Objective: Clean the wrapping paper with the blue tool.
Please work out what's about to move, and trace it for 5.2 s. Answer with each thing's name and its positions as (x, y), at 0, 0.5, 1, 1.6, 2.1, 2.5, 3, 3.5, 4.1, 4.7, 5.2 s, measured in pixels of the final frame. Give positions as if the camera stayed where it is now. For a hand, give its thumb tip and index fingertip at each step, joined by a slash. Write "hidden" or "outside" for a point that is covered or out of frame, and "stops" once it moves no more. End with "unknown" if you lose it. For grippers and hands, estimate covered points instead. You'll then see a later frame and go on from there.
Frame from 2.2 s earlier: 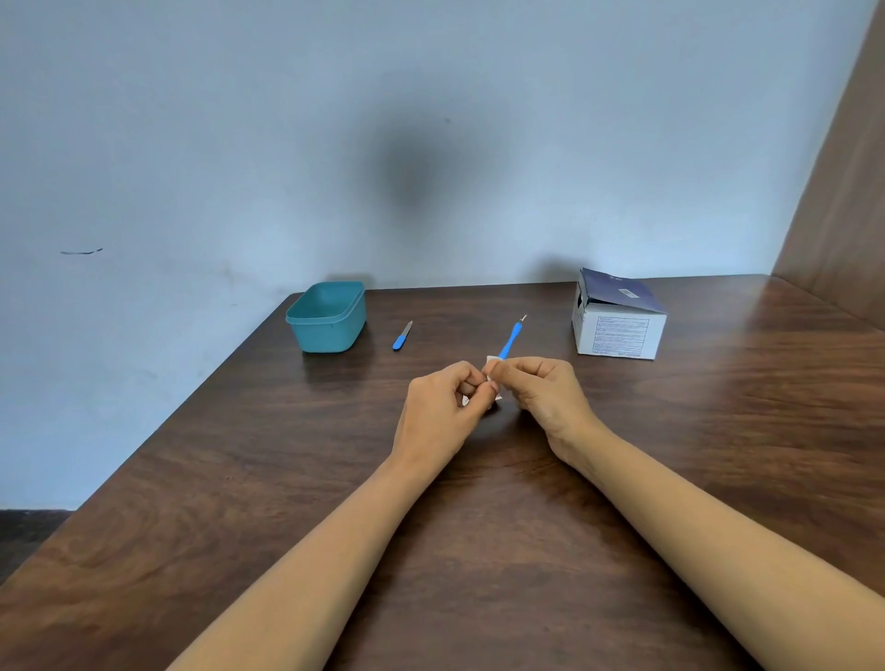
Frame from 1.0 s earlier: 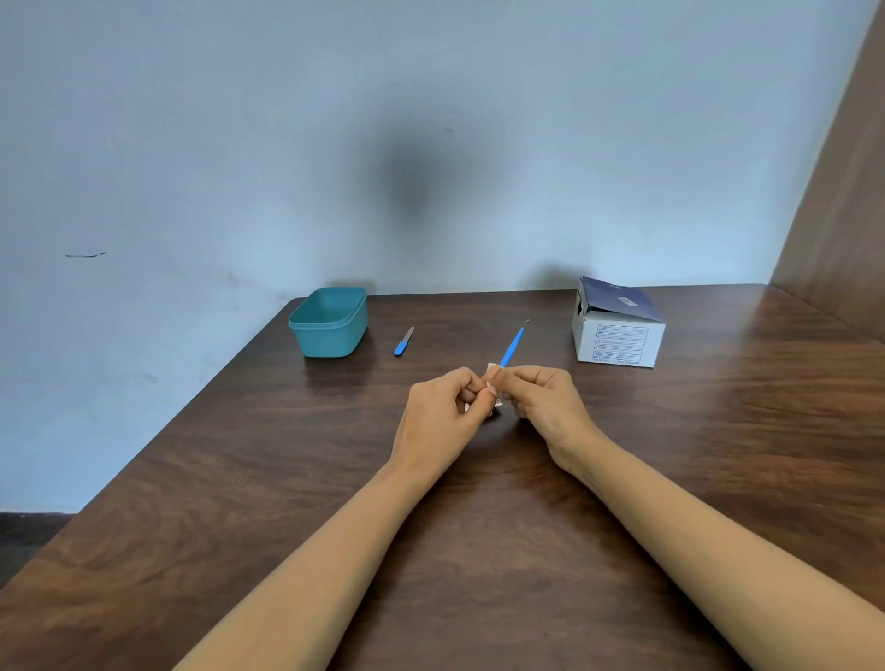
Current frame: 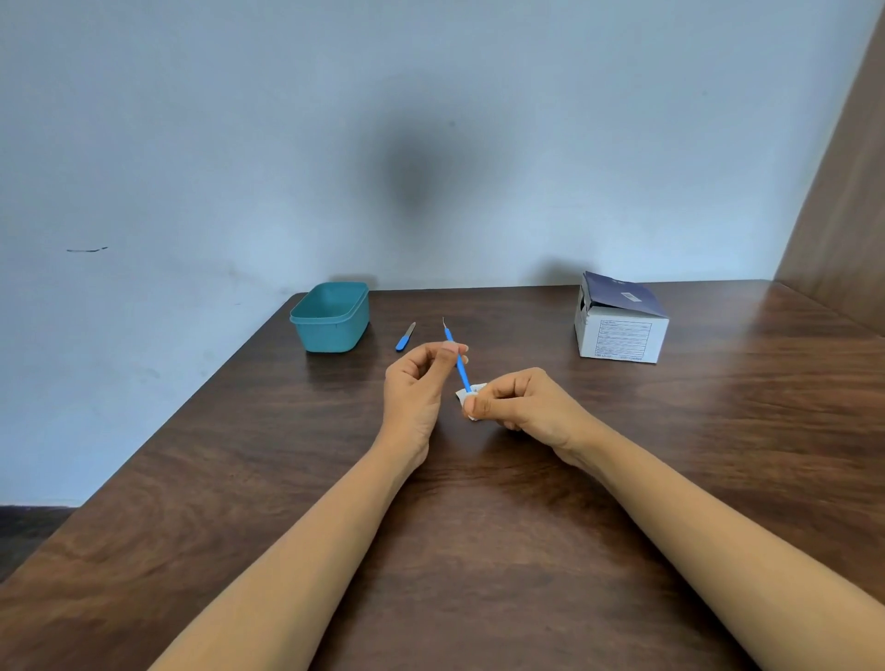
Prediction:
blue cuticle pusher: (460, 367) (456, 363) (455, 363) (454, 363) (474, 372) (482, 371) (516, 346) (526, 361) (531, 368) (535, 367) (507, 360)
small white wipe: (473, 396) (469, 395) (469, 393) (471, 396) (474, 385) (481, 376) (509, 352) (520, 354) (534, 344) (551, 339) (502, 363)
left hand: (453, 345)/(463, 346) (444, 340)/(457, 342) (447, 340)/(455, 341) (444, 340)/(456, 340) (465, 350)/(481, 353) (478, 350)/(499, 354) (504, 379)/(515, 398) (510, 388)/(513, 410) (515, 392)/(515, 415) (515, 398)/(517, 417) (505, 390)/(508, 417)
right hand: (464, 402)/(468, 413) (466, 382)/(476, 409) (460, 400)/(466, 414) (463, 388)/(458, 418) (471, 380)/(464, 402) (478, 371)/(464, 388) (511, 346)/(495, 359) (521, 345)/(514, 349) (532, 336)/(537, 346) (549, 328)/(547, 339) (503, 355)/(490, 365)

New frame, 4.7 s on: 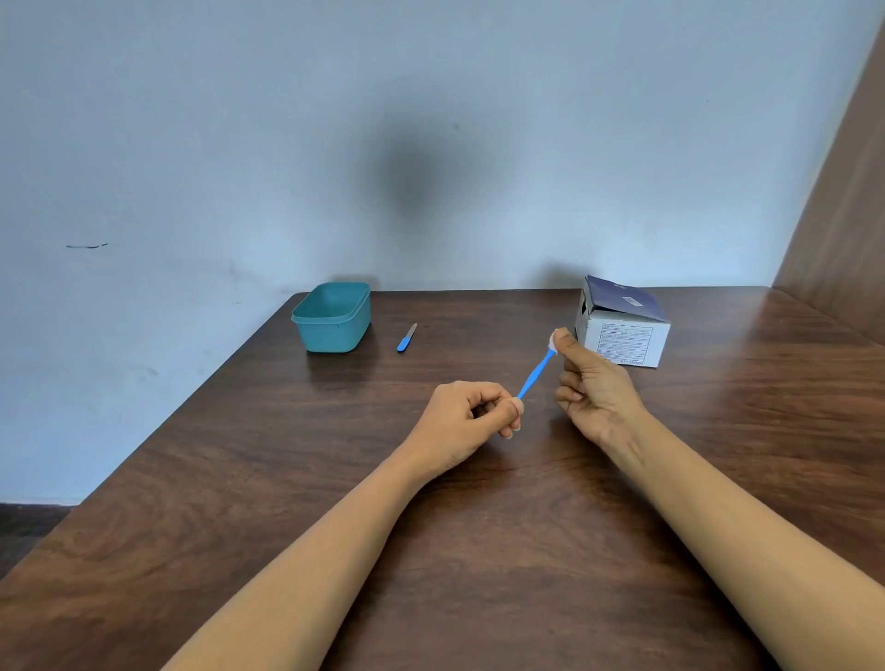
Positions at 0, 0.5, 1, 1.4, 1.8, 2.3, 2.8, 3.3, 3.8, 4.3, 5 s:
blue cuticle pusher: (538, 369) (510, 363) (527, 367) (518, 361) (508, 354) (476, 379) (460, 367) (457, 365) (441, 361) (329, 294) (327, 294)
small white wipe: (553, 342) (505, 365) (536, 342) (519, 349) (503, 365) (476, 395) (469, 397) (475, 395) (469, 395) (413, 373) (391, 336)
left hand: (517, 400)/(519, 419) (508, 392)/(510, 419) (516, 395)/(514, 424) (511, 392)/(514, 419) (482, 353)/(500, 382) (463, 343)/(483, 355) (444, 337)/(462, 344) (440, 335)/(460, 340) (419, 333)/(440, 339) (316, 269)/(336, 280) (335, 283)/(322, 280)
right hand: (552, 331)/(549, 341) (506, 358)/(492, 367) (537, 336)/(522, 342) (521, 344)/(501, 354) (503, 356)/(492, 379) (473, 391)/(470, 414) (466, 384)/(480, 412) (464, 398)/(465, 420) (461, 395)/(478, 411) (408, 363)/(414, 393) (391, 324)/(383, 343)

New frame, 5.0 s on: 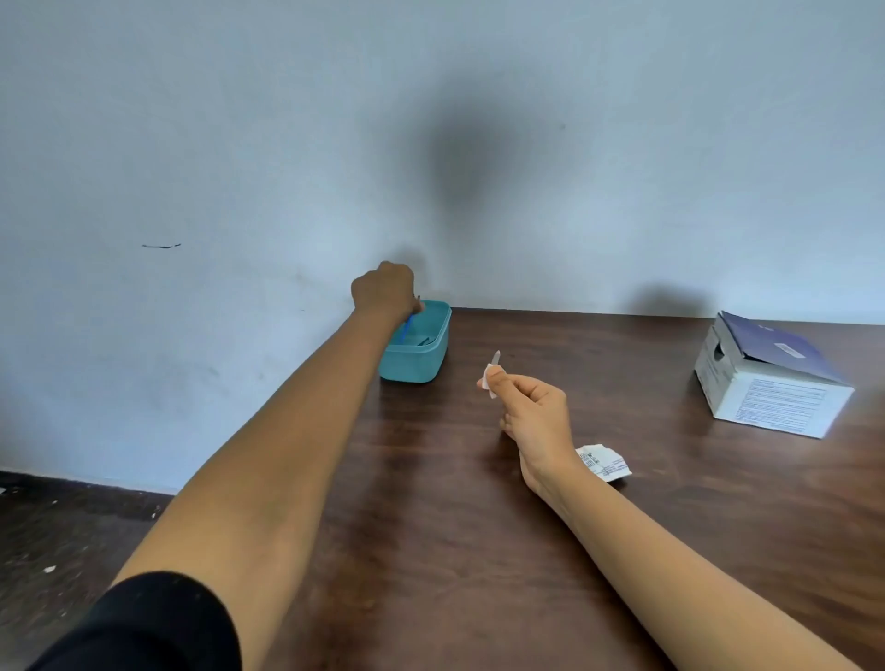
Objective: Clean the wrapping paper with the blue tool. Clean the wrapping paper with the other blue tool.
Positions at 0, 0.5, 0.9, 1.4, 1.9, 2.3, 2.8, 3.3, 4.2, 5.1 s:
blue cuticle pusher: (409, 318) (416, 331) (420, 342) (420, 342) hidden hidden hidden hidden hidden hidden
metal nail file with blue handle: (495, 360) (495, 360) (495, 360) (495, 360) (495, 355) (529, 372) (638, 470) (630, 468) stops
small white wipe: (488, 378) (486, 379) (488, 377) (518, 369) (533, 360) (607, 373) (696, 429) (682, 426) (664, 432) (662, 433)
left hand: (415, 303)/(400, 298) (402, 329)/(400, 313) (419, 297)/(407, 287) (501, 352)/(479, 344) (481, 357)/(473, 354) (523, 385)/(519, 396) (616, 488)/(613, 497) (610, 483)/(609, 491) (615, 482)/(614, 484) (614, 479)/(615, 484)
right hand: (489, 364)/(478, 386) (489, 368)/(476, 386) (492, 366)/(479, 384) (525, 356)/(505, 373) (538, 348)/(521, 365) (600, 372)/(590, 374) (701, 437)/(683, 419) (680, 438)/(666, 420) (667, 445)/(649, 432) (654, 433)/(654, 436)

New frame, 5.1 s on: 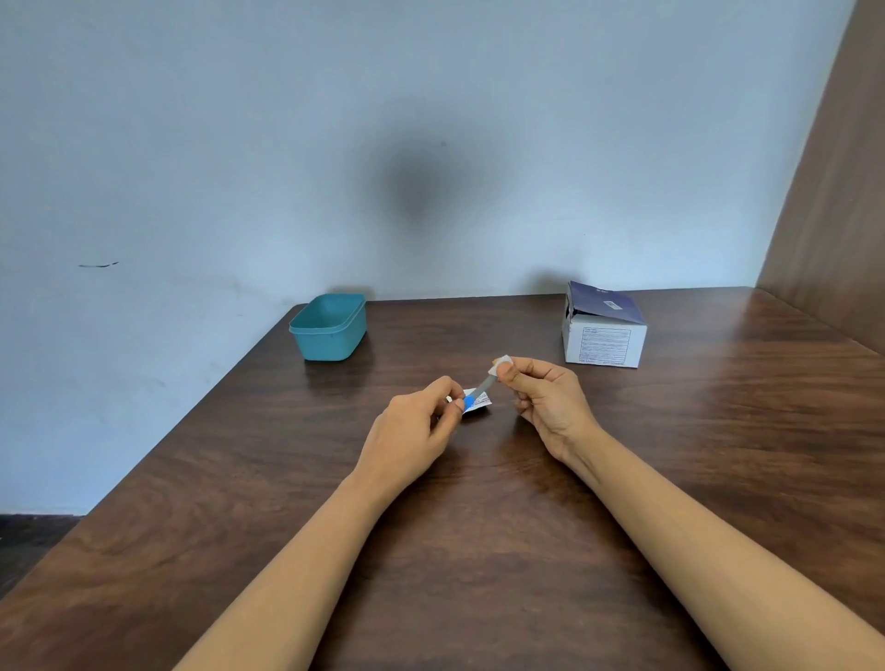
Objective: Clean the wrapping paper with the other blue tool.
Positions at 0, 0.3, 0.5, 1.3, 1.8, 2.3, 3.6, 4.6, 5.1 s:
small white wipe: (499, 365) (500, 361) (501, 363) (498, 366) (499, 361) (498, 364) (470, 385) (493, 364) (493, 365)
right hand: (494, 366)/(493, 367) (495, 359)/(492, 368) (500, 362)/(491, 365) (497, 365)/(489, 365) (498, 360)/(495, 363) (495, 361)/(494, 364) (470, 385)/(470, 382) (488, 359)/(484, 369) (490, 359)/(484, 368)

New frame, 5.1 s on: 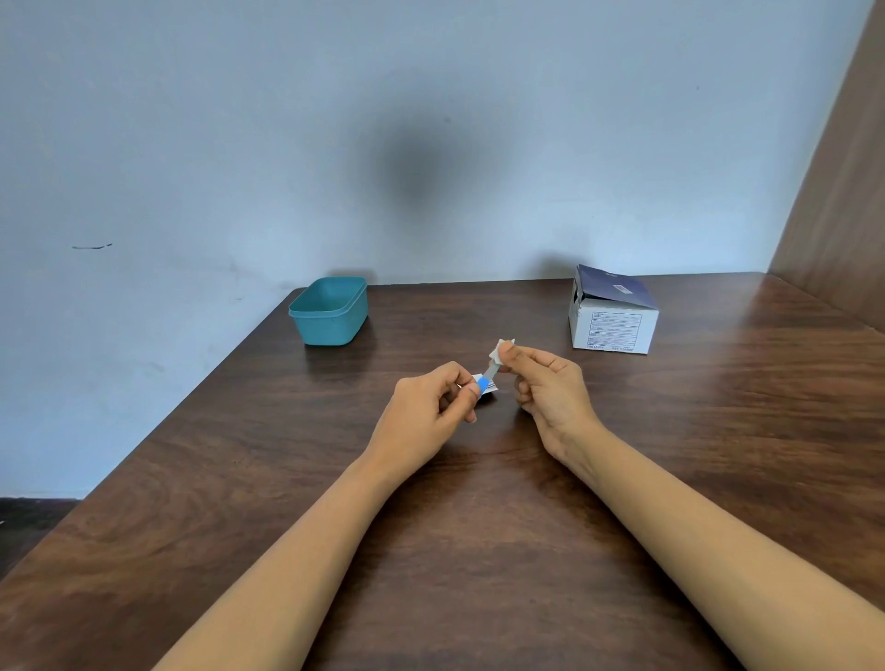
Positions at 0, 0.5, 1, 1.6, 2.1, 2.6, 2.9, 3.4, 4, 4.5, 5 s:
metal nail file with blue handle: (488, 376) (489, 377) (492, 378) (491, 378) (485, 361) (491, 378) (486, 368) (465, 350) (465, 351) (475, 360) (477, 357)
small white wipe: (501, 350) (508, 348) (510, 348) (512, 346) (479, 365) (505, 349) (532, 337) (482, 367) (481, 361) (472, 371) (474, 376)
left hand: (476, 383)/(476, 392) (476, 387)/(475, 395) (478, 386)/(478, 394) (477, 384)/(478, 393) (472, 379)/(468, 393) (480, 385)/(477, 397) (474, 379)/(471, 393) (463, 375)/(462, 373) (462, 375)/(460, 378) (475, 387)/(467, 387) (474, 390)/(467, 399)
right hand: (498, 344)/(491, 353) (509, 347)/(497, 347) (513, 337)/(501, 349) (515, 335)/(502, 347) (479, 363)/(475, 369) (506, 337)/(498, 353) (535, 329)/(529, 336) (487, 366)/(485, 356) (487, 353)/(480, 351) (476, 369)/(471, 364) (479, 370)/(473, 371)

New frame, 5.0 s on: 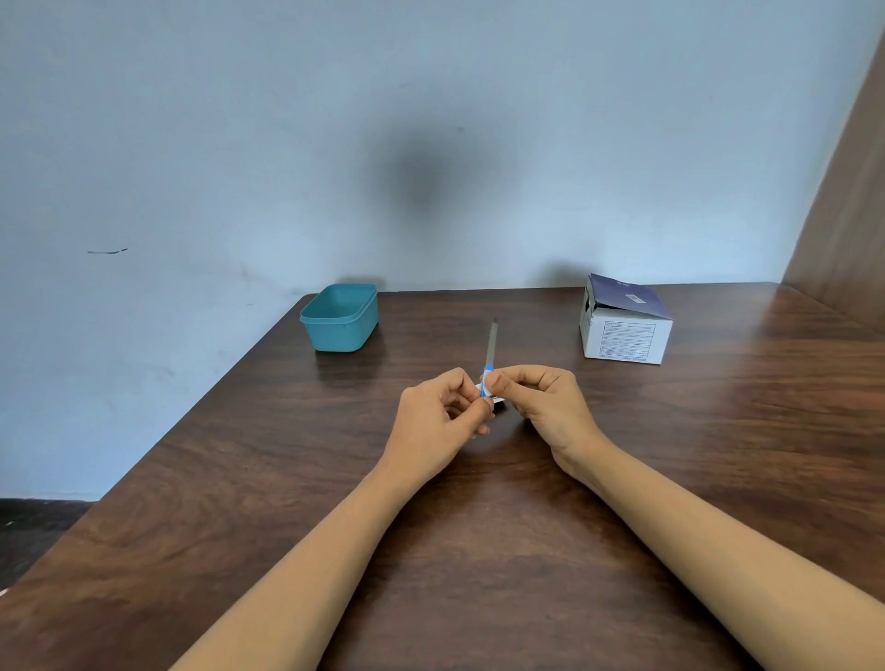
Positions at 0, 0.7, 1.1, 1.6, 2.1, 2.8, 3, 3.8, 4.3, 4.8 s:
left hand: (486, 399)/(479, 408) (485, 397)/(487, 405) (491, 394)/(494, 401) (491, 394)/(493, 400) (486, 395)/(485, 402) (485, 416)/(484, 420) (483, 418)/(482, 420) (483, 418)/(482, 420) (485, 417)/(483, 421) (492, 392)/(482, 405)
right hand: (491, 378)/(485, 380) (484, 381)/(479, 380) (486, 373)/(468, 377) (493, 370)/(463, 375) (485, 382)/(462, 381) (488, 375)/(480, 384) (487, 377)/(467, 384) (478, 388)/(474, 392) (477, 386)/(475, 385) (484, 374)/(475, 383)

